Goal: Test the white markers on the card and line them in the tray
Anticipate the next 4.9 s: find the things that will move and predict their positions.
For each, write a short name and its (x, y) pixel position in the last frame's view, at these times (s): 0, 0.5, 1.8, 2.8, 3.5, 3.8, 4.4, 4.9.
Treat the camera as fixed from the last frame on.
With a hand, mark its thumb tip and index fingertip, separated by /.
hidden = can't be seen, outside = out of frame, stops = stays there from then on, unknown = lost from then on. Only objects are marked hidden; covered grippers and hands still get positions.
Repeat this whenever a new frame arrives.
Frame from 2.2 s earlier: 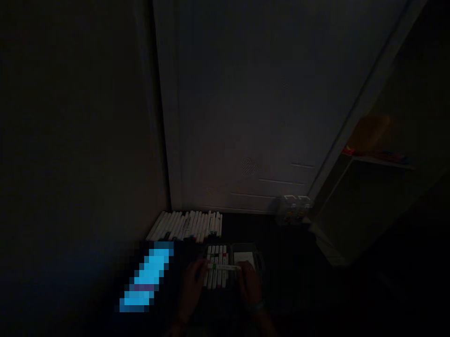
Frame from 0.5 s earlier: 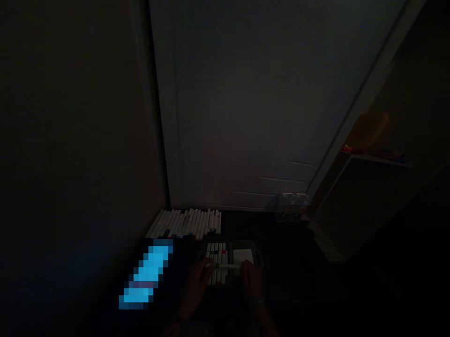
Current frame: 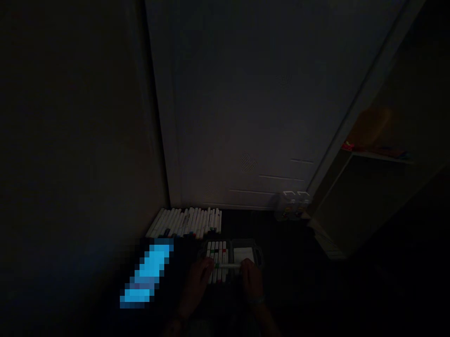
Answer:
right hand: (245, 265)/(239, 269) (245, 264)/(239, 266) (245, 263)/(241, 262) stops

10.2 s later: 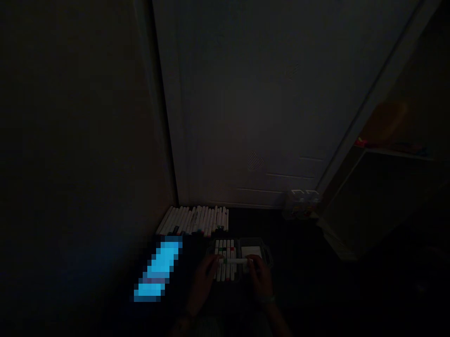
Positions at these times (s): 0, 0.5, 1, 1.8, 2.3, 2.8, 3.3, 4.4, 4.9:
right hand: (252, 262)/(248, 260) (253, 262)/(248, 261) (252, 263)/(248, 267) (253, 262)/(248, 266) (252, 264)/(248, 265) (254, 261)/(249, 262) (253, 263)/(249, 260) (252, 263)/(248, 261) (252, 264)/(249, 271)

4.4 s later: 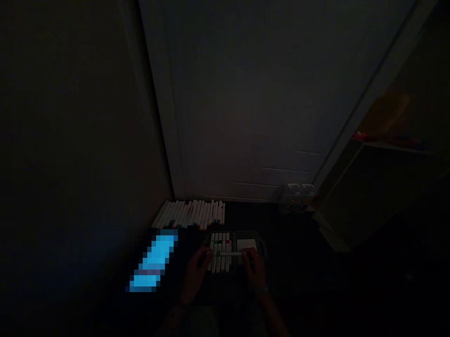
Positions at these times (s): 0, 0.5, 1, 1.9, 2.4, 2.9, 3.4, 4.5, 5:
right hand: (247, 255)/(243, 254) (246, 256)/(244, 263) (246, 255)/(243, 253) (247, 254)/(243, 251) (246, 256)/(243, 262) (245, 256)/(241, 254) stops

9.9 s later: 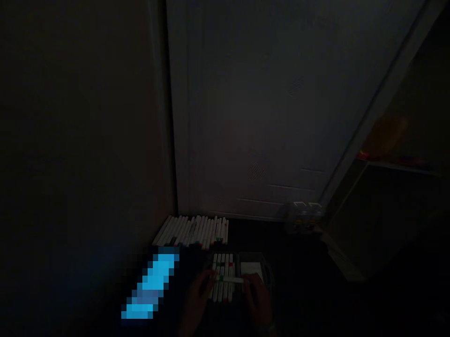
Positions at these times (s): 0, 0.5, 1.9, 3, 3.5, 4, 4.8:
white marker with green band: (229, 279) (227, 281) (232, 276) (243, 278) (237, 276) stops
left hand: (215, 277)/(216, 272) (214, 278)/(215, 274) (216, 278)/(218, 272) (211, 274)/(214, 265) (227, 267)/(232, 255) (233, 272)/(239, 258) (233, 274)/(239, 258)
right hand: (248, 282)/(243, 279) (245, 284)/(241, 279) (251, 281)/(246, 269) (255, 296)/(251, 283) (241, 291)/(237, 280) (238, 296)/(236, 285) (237, 297)/(235, 285)

